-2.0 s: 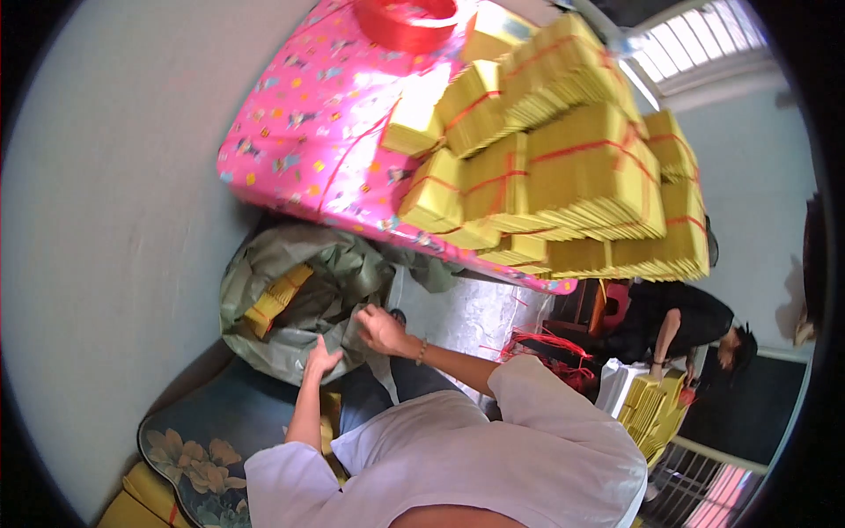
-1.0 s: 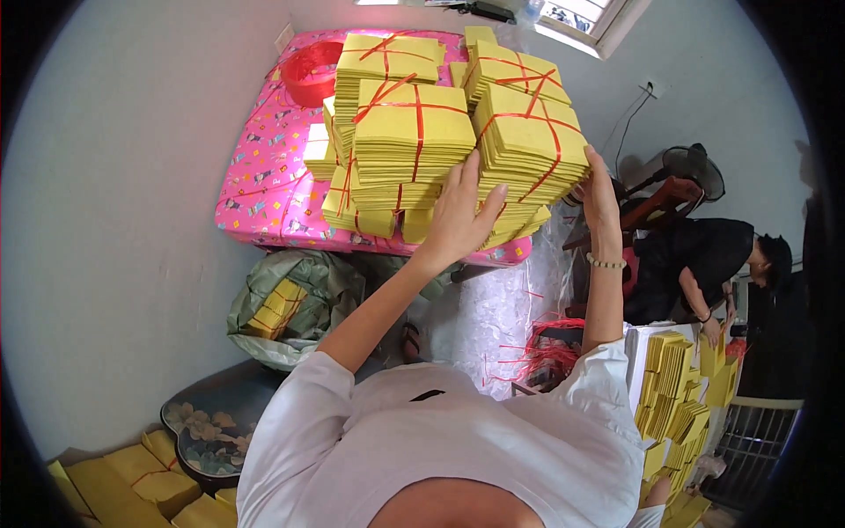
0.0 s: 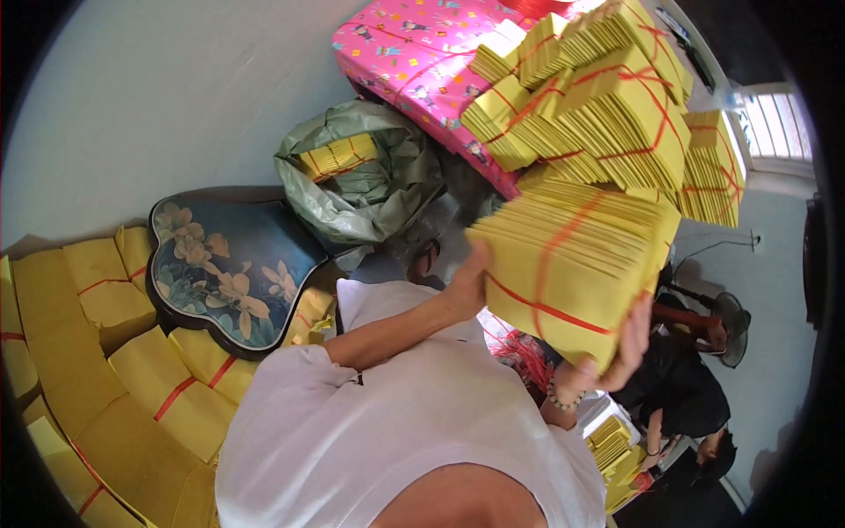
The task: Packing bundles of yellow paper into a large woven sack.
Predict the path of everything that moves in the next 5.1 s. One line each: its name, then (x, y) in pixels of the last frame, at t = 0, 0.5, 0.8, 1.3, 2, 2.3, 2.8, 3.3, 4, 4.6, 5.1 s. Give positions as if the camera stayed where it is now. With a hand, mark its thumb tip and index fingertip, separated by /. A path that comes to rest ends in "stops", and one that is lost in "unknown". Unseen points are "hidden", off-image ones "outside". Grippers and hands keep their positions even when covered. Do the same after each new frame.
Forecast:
green woven sack: (359, 178) (359, 178) (359, 178) (369, 178) (374, 189) (369, 192) (377, 202) (375, 196) (368, 199) (355, 193) (351, 172)
yellow paper bundle tied with red string: (568, 271) (373, 176) (370, 181) (374, 183) (331, 195) (339, 195) (341, 204) (339, 203) (337, 206) (322, 193) (333, 194)
left hand: (476, 237)/(514, 219) (312, 202)/(351, 177) (320, 200)/(354, 186) (370, 227)/(359, 201) (367, 251)/(364, 227) (368, 255)/(362, 230) (382, 273)/(380, 270) (386, 238)/(385, 225) (376, 237)/(375, 227) (364, 246)/(364, 238) (438, 146)/(444, 144)
right hand: (581, 358)/(628, 313) (377, 215)/(417, 105) (375, 202)/(412, 123) (390, 189)/(397, 132) (351, 209)/(326, 166) (354, 218)/(315, 189) (348, 225)/(319, 206) (345, 224)/(313, 203) (343, 224)/(312, 203) (335, 213)/(320, 191) (493, 180)/(494, 168)

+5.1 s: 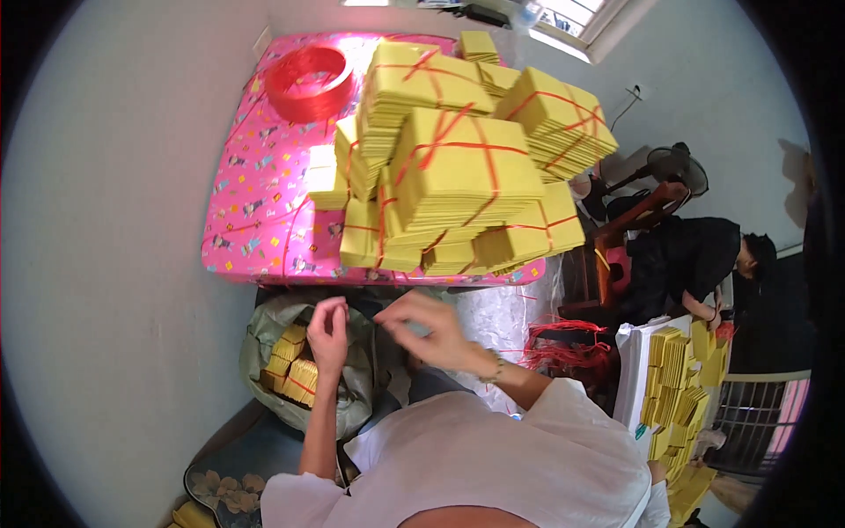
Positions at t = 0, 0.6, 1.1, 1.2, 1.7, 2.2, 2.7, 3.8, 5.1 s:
green woven sack: (314, 363) (314, 363) (314, 363) (314, 363) (314, 363) (314, 363) (317, 367) (329, 350) (324, 355)
yellow paper bundle tied with red string: (560, 121) (565, 130) (585, 114) (601, 113) (483, 214) (322, 319) (325, 340) (307, 365) (289, 350)
left hand: (340, 310)/(343, 304) (559, 123)/(526, 98) (591, 132)/(563, 103) (613, 150)/(588, 107) (457, 400)/(403, 390) (332, 377)/(320, 369) (356, 348)/(341, 354) (385, 336)/(372, 329) (293, 411)/(287, 413)
right hand: (395, 323)/(387, 316) (608, 130)/(573, 141) (632, 139)/(600, 124) (655, 150)/(621, 123) (612, 221)/(571, 174) (348, 294)/(342, 278) (350, 311)/(345, 303) (346, 353)/(312, 362) (331, 312)/(334, 302)

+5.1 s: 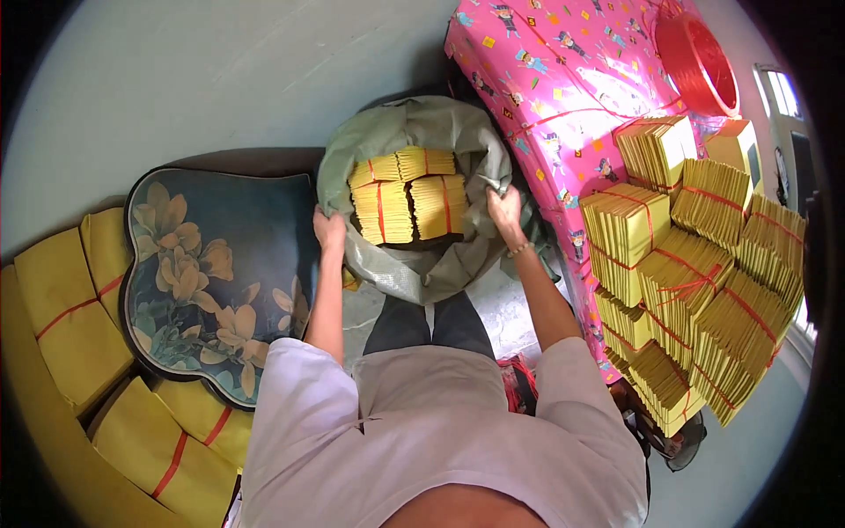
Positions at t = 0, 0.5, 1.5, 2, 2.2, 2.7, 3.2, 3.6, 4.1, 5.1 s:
green woven sack: (416, 198) (409, 187) (398, 158) (395, 148) (395, 148) (395, 148) (395, 148) (395, 148) (412, 153) (423, 167)
yellow paper bundle tied with red string: (739, 341) (739, 341) (739, 341) (739, 341) (735, 339) (722, 374) (557, 280) (434, 172) (404, 149) (393, 213)
left hand: (333, 211)/(324, 203) (329, 171)/(326, 158) (362, 190)/(343, 162) (739, 333)/(741, 271) (756, 347)/(752, 291) (704, 363)/(708, 325) (441, 280)/(468, 236) (354, 220)/(370, 185) (402, 204)/(364, 251) (387, 258)/(387, 251)
right hand: (483, 189)/(491, 185) (483, 180)/(490, 154) (526, 271)/(536, 252) (722, 410)/(724, 390) (739, 384)/(731, 351) (711, 438)/(726, 413) (589, 363)/(706, 285) (496, 186)/(539, 129) (431, 137)/(463, 125) (417, 207)/(426, 151)

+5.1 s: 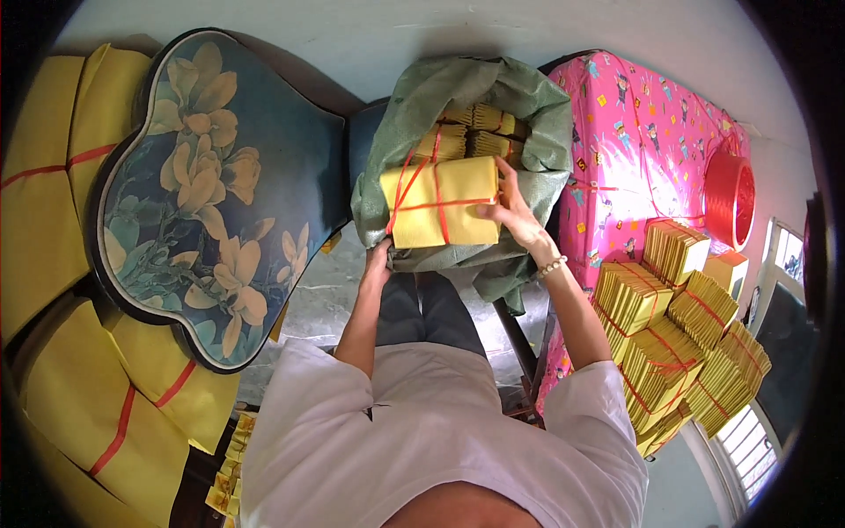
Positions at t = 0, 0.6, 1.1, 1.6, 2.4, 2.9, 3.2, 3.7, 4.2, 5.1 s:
green woven sack: (462, 165) (463, 170) (462, 182) (457, 183) (449, 174) stops
yellow paper bundle tied with red string: (442, 202) (431, 213) (432, 221) (423, 231) (408, 240) (408, 233) (409, 238) (407, 233) (402, 231) (405, 246)
left hand: (391, 237)/(390, 228) (399, 255)/(392, 244) (400, 268)/(387, 265) (392, 271)/(376, 260) (391, 270)/(365, 253) (417, 236)/(418, 220) (423, 244)/(422, 234) (405, 262)/(411, 236) (404, 257)/(408, 229) (735, 303)/(729, 281)
right hand: (478, 209)/(498, 159) (444, 233)/(434, 167) (441, 234)/(429, 172) (434, 258)/(401, 216) (408, 255)/(392, 224) (431, 195)/(416, 169) (431, 175)/(410, 152) (431, 164)/(409, 136) (427, 159)/(412, 140) (698, 437)/(705, 431)

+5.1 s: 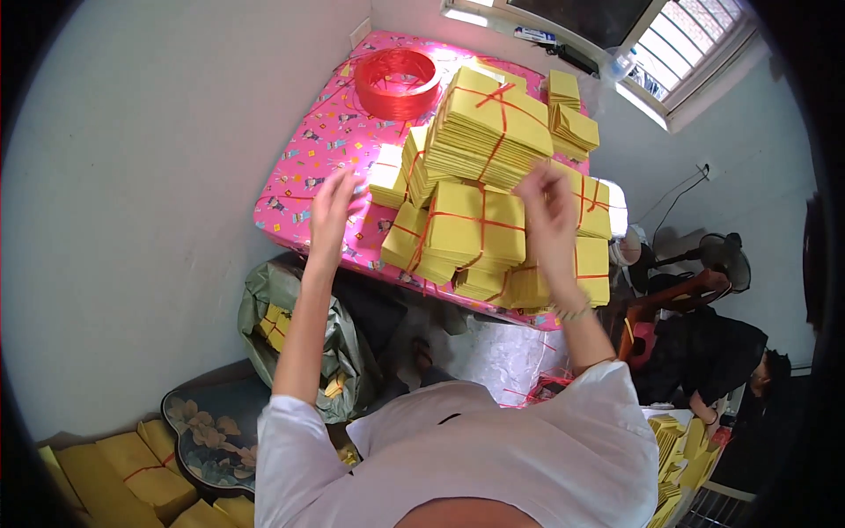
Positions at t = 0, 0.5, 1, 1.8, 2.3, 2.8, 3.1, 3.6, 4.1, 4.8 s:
green woven sack: (304, 341) (304, 341) (304, 341) (316, 328) (321, 333) (317, 334) (318, 334) (322, 330) (319, 332) (319, 342)
yellow paper bundle tied with red string: (491, 129) (500, 125) (416, 150) (312, 363) (329, 348) (338, 348) (343, 347) (339, 358) (355, 343) (368, 344)
left hand: (348, 178)/(354, 170) (480, 113)/(450, 105) (427, 251)/(327, 221) (389, 344)/(361, 340) (393, 356)/(379, 346) (401, 359)/(392, 348) (404, 358)/(391, 353) (406, 364)/(396, 352) stops
right hand: (519, 188)/(523, 171) (543, 113)/(522, 124) (530, 110)/(508, 100) (305, 353)/(307, 321) (337, 353)/(310, 321) (359, 354)/(319, 345) (368, 354)/(326, 345) (360, 365)/(321, 358) (375, 350)/(333, 345) (371, 338)/(345, 346)

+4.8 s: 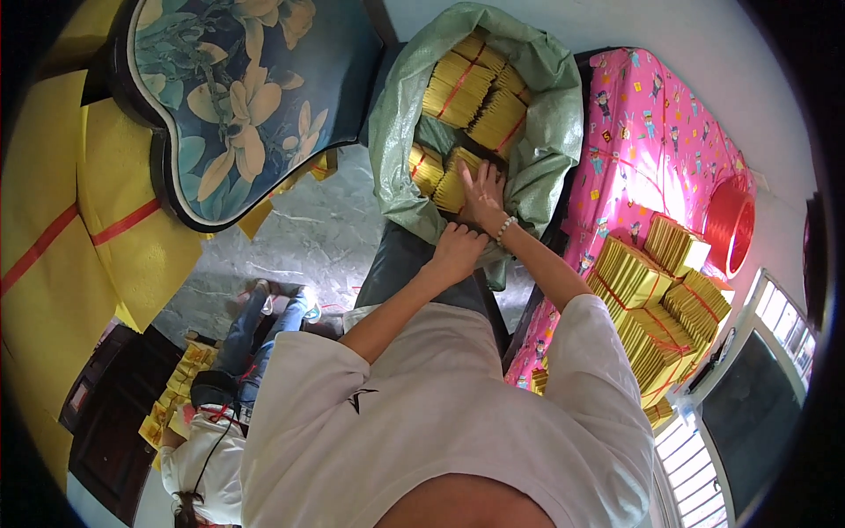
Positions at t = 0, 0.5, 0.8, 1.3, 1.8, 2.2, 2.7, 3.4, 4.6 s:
yellow paper bundle tied with red string: (465, 183) (453, 189) (449, 195) (456, 201) (462, 200) (453, 197) (459, 204) hidden (512, 261)
left hand: (467, 256)/(479, 243) (462, 260)/(473, 249) (457, 263)/(467, 249) (459, 195)/(445, 164) (471, 216)/(459, 191) (464, 219)/(463, 192) (468, 225)/(468, 196) (485, 212)/(490, 194) (571, 434)/(591, 393)
right hand: (475, 189)/(463, 158) (466, 194)/(454, 165) (461, 197)/(453, 165) (455, 160)/(466, 148) (469, 152)/(473, 151) (475, 150)/(476, 148) (468, 155)/(470, 152) (521, 185)/(524, 168) (571, 456)/(574, 440)

